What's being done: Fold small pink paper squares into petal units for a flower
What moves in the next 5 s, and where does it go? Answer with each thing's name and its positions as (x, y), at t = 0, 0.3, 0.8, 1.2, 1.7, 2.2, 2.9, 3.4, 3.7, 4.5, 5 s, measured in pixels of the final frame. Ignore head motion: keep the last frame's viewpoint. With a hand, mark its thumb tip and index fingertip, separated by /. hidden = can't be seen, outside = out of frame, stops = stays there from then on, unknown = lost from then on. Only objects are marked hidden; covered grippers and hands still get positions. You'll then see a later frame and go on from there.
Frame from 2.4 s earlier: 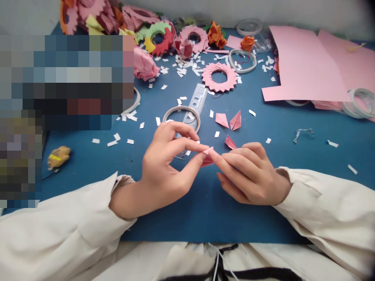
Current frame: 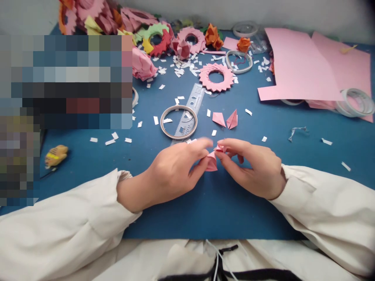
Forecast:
folded pink paper petal: (219, 149) (217, 147) (217, 148) (217, 151) (219, 155) (217, 161) (220, 158) (220, 158) (219, 154) (216, 157) (217, 160)
left hand: (205, 159)/(214, 150) (207, 161)/(210, 156) (206, 168)/(211, 167) (209, 166)/(212, 168) (208, 167)/(206, 171) (207, 173)/(209, 178) (207, 171)/(207, 173) (210, 168)/(207, 170) (205, 152)/(206, 151) (203, 157)/(203, 160) (204, 157)/(199, 163)
right hand: (220, 153)/(218, 146) (222, 153)/(214, 142) (222, 153)/(212, 144) (222, 156)/(214, 147) (222, 159)/(210, 144) (221, 163)/(211, 148) (221, 160)/(212, 148) (220, 160)/(211, 148) (220, 161)/(212, 146) (222, 160)/(208, 151) (221, 163)/(207, 155)

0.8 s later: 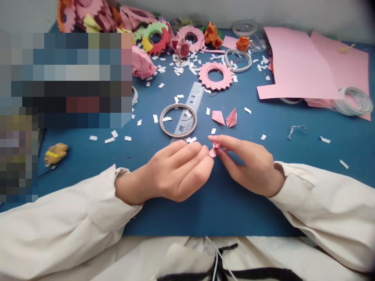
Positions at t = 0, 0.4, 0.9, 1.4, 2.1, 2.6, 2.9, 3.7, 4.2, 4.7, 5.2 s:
folded pink paper petal: (216, 145) (216, 149) (218, 152) (217, 159) (219, 156) (219, 155) (218, 152) (215, 154) stops
left hand: (206, 165)/(210, 164) (208, 163)/(212, 165) (207, 164)/(205, 168) (207, 170)/(208, 175) (206, 168)/(207, 170) (210, 165)/(206, 167) (204, 150)/(205, 148) (202, 155)/(202, 157) (203, 154)/(199, 160) (204, 154)/(202, 160) (204, 155)/(199, 162)
right hand: (221, 151)/(211, 141) (221, 154)/(213, 144) (221, 156)/(209, 141) (220, 160)/(210, 145) (220, 157)/(211, 146) (219, 158)/(211, 145) (219, 158)/(211, 144) (221, 158)/(207, 148) (220, 160)/(206, 151) (221, 161)/(209, 148) (215, 159)/(215, 154)

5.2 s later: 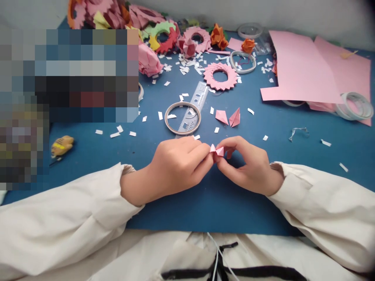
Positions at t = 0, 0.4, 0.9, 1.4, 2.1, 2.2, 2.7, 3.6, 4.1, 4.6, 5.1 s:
folded pink paper petal: (213, 151) (213, 151) (214, 152) (215, 157) (211, 158) (211, 159) stops
thin roll of double-sided tape: (182, 118) (182, 118) (182, 118) (182, 118) (182, 118) (182, 118) (183, 117) (197, 125) (199, 132) (208, 144) (211, 150)
left hand: (208, 153)/(202, 160) (209, 152)/(214, 156) (209, 152)/(204, 166) (208, 148)/(213, 147) (206, 151)/(206, 152) (205, 151)/(207, 152) (192, 136)/(194, 132) (202, 138)/(202, 142) (209, 146)/(205, 152) (216, 162)/(217, 167) (218, 169)/(218, 178)
right hand: (218, 157)/(219, 152) (218, 158)/(217, 153) (215, 157)/(218, 158) (219, 153)/(222, 158) (218, 152)/(219, 150) (218, 153)/(220, 153) (221, 149)/(219, 149) (221, 148)/(209, 129) (217, 146)/(214, 143) (232, 161)/(223, 161) (234, 174)/(225, 174)

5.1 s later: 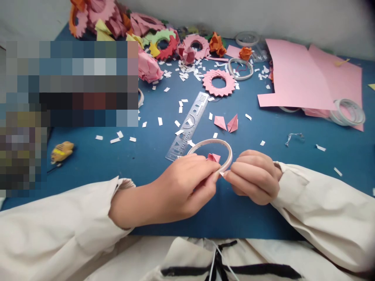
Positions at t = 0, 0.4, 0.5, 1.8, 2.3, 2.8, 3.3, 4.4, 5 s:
thin roll of double-sided tape: (210, 158) (185, 126) stops
small piece of double-sided tape: (222, 173) (210, 166) (211, 160) (210, 159) (210, 154) (208, 146) (207, 145) (208, 149) (216, 155)
left hand: (216, 176)/(217, 184) (196, 138)/(193, 145) (197, 140)/(192, 142) (210, 168)/(217, 164) (202, 159)/(206, 159) (199, 154)/(198, 158) (192, 148)/(191, 156) (200, 149)/(206, 153) (208, 157)/(216, 164)
right hand: (232, 181)/(223, 180) (219, 179)/(215, 175) (219, 177)/(214, 165) (235, 164)/(208, 161) (239, 152)/(207, 156) (239, 159)/(210, 146) (238, 161)/(210, 146) (235, 155)/(209, 150) (219, 163)/(215, 155)

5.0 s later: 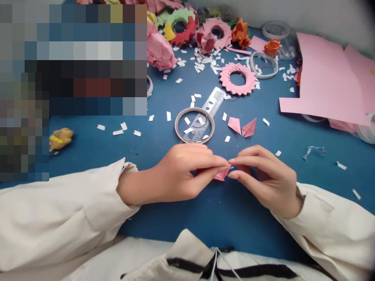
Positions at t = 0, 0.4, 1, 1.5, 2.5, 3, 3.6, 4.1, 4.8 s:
folded pink paper petal: (220, 175) (220, 175) (220, 173) (219, 172) (218, 166) (216, 167) (219, 167) (223, 171) (224, 174)
folded pink paper petal: (225, 173) (225, 173) (227, 169) (223, 167) (225, 162) (223, 164) (228, 165) (230, 166) (228, 164)
small piece of double-sided tape: (230, 165) (235, 174) (224, 164) (222, 150) (231, 132) (236, 137) (232, 135) (247, 130) (246, 129)
left hand: (221, 167)/(229, 175) (215, 154)/(228, 149) (216, 166)/(223, 163) (217, 164)/(215, 170) (225, 166)/(224, 165) (223, 169)/(218, 172) (223, 169)/(221, 169) (225, 169)/(221, 178) (226, 164)/(230, 162)
right hand: (231, 173)/(229, 165) (242, 183)/(238, 184) (214, 207)/(218, 174) (227, 172)/(222, 153) (230, 169)/(234, 136) (230, 170)/(237, 141) (230, 173)/(233, 137) (233, 168)/(245, 133) (232, 164)/(244, 131)

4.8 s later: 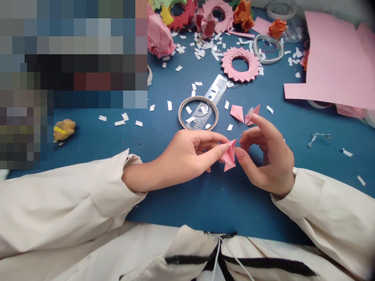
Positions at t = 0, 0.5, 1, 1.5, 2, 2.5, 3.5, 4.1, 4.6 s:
folded pink paper petal: (227, 158) (224, 153) (223, 155) (223, 155) (222, 147) (222, 144) stops
folded pink paper petal: (231, 150) (230, 146) (230, 147) (228, 149) (227, 145) stops
small piece of double-sided tape: (250, 112) (228, 143) hidden hidden hidden hidden hidden hidden hidden
left hand: (230, 149)/(233, 148) (227, 145)/(233, 142) (227, 145)/(235, 143) (223, 140)/(231, 144) (219, 151)/(222, 140) (224, 145)/(215, 152) (224, 152)/(217, 161) (224, 151)/(217, 160) (213, 153)/(209, 156)
right hand: (235, 150)/(248, 113) (234, 169)/(229, 146) (228, 165)/(224, 151) (230, 162)/(229, 146) (231, 162)/(227, 146) (230, 164)/(225, 151) (237, 161)/(231, 162) (233, 161)/(229, 164) (231, 172)/(227, 152)

